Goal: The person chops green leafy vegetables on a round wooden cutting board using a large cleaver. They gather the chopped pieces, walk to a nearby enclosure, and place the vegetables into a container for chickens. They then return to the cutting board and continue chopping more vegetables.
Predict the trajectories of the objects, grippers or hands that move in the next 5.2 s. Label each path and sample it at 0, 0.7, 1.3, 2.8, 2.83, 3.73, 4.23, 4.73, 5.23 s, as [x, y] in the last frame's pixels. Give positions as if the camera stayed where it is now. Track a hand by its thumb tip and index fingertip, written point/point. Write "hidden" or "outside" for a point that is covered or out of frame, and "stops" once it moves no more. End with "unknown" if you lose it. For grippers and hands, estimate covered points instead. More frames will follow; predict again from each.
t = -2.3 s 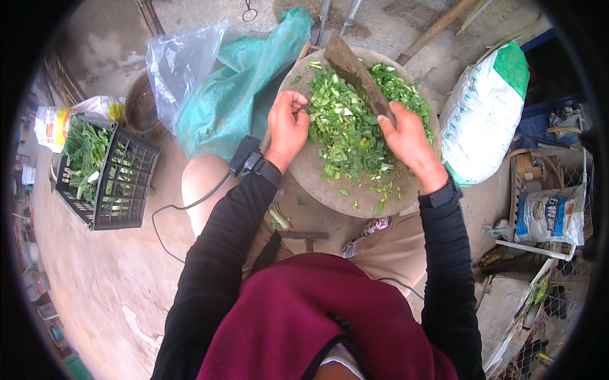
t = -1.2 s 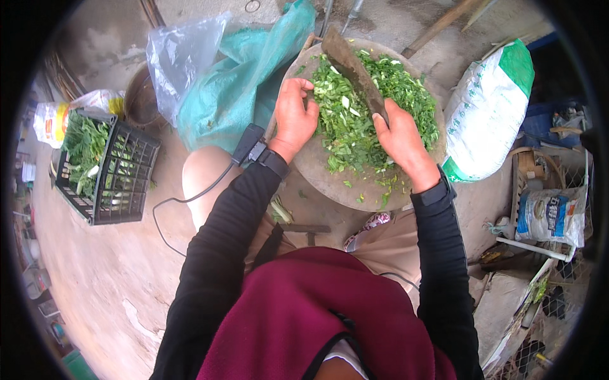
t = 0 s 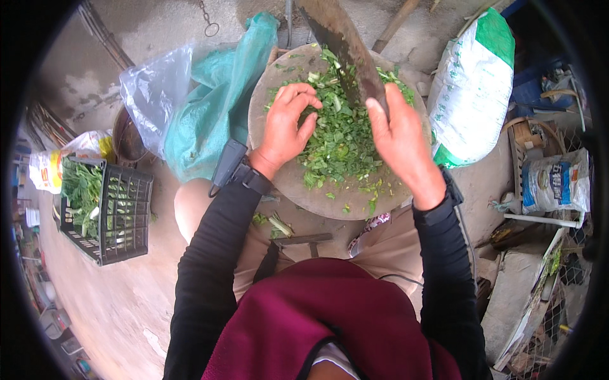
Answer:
large rusty cleaver: [350, 49] [333, 81] [376, 65] [303, 89] [305, 91] [323, 91] [336, 90] [306, 97] [335, 70]
pile of chopped leafy greens: [344, 125] [344, 125] [327, 105] [340, 105] [340, 105] [333, 111] [353, 107] [339, 111] [339, 111]
left hand: [311, 113]/[318, 103] [273, 101]/[273, 94] [340, 168]/[367, 154] [251, 82]/[260, 80] [249, 83]/[258, 81] [291, 113]/[276, 92] [295, 100]/[301, 87] [275, 108]/[274, 97] [250, 103]/[249, 94]
right hand: [362, 106]/[373, 107] [359, 114]/[368, 112] [393, 113]/[396, 97] [341, 132]/[340, 102] [338, 136]/[336, 105] [352, 134]/[352, 107] [357, 133]/[363, 114] [337, 143]/[351, 141] [354, 130]/[366, 135]

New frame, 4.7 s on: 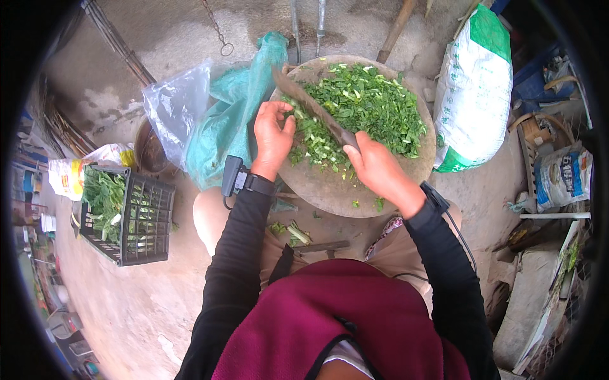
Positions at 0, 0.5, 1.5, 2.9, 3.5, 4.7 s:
large rusty cleaver: [315, 107] [339, 81] [376, 66] [382, 94] [366, 97] [413, 99]
pile of chopped leafy greens: [354, 113] [354, 113] [354, 113] [354, 113] [354, 113] [365, 122]
left hand: [289, 119]/[287, 110] [266, 116]/[265, 107] [278, 124]/[279, 113] [276, 126]/[279, 118] [278, 126]/[280, 118] [388, 94]/[369, 64]
right hand: [345, 147]/[358, 145] [360, 133]/[371, 138] [397, 118]/[404, 125] [398, 129]/[405, 139] [386, 130]/[397, 134] [418, 144]/[426, 149]

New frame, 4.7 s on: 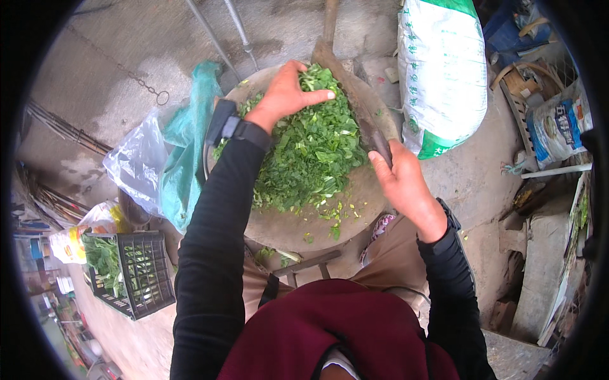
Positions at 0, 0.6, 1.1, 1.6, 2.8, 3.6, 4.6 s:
large rusty cleaver: [354, 101] [296, 129] [311, 83] [262, 130] [253, 107] [360, 83] [321, 103]
pile of chopped leafy greens: [304, 144] [282, 153] [288, 150] [282, 154] [260, 165] [269, 140] [286, 156]
left hand: [329, 98]/[302, 68] [277, 142]/[261, 118] [265, 142]/[254, 121] [256, 150]/[233, 129] [212, 146]/[216, 140] [318, 200]/[339, 169] [293, 145]/[279, 121]
right hand: [371, 155]/[385, 156] [332, 183]/[347, 175] [338, 144]/[354, 141] [305, 168]/[325, 160] [293, 175]/[315, 171] [370, 147]/[378, 156] [347, 148]/[361, 149]

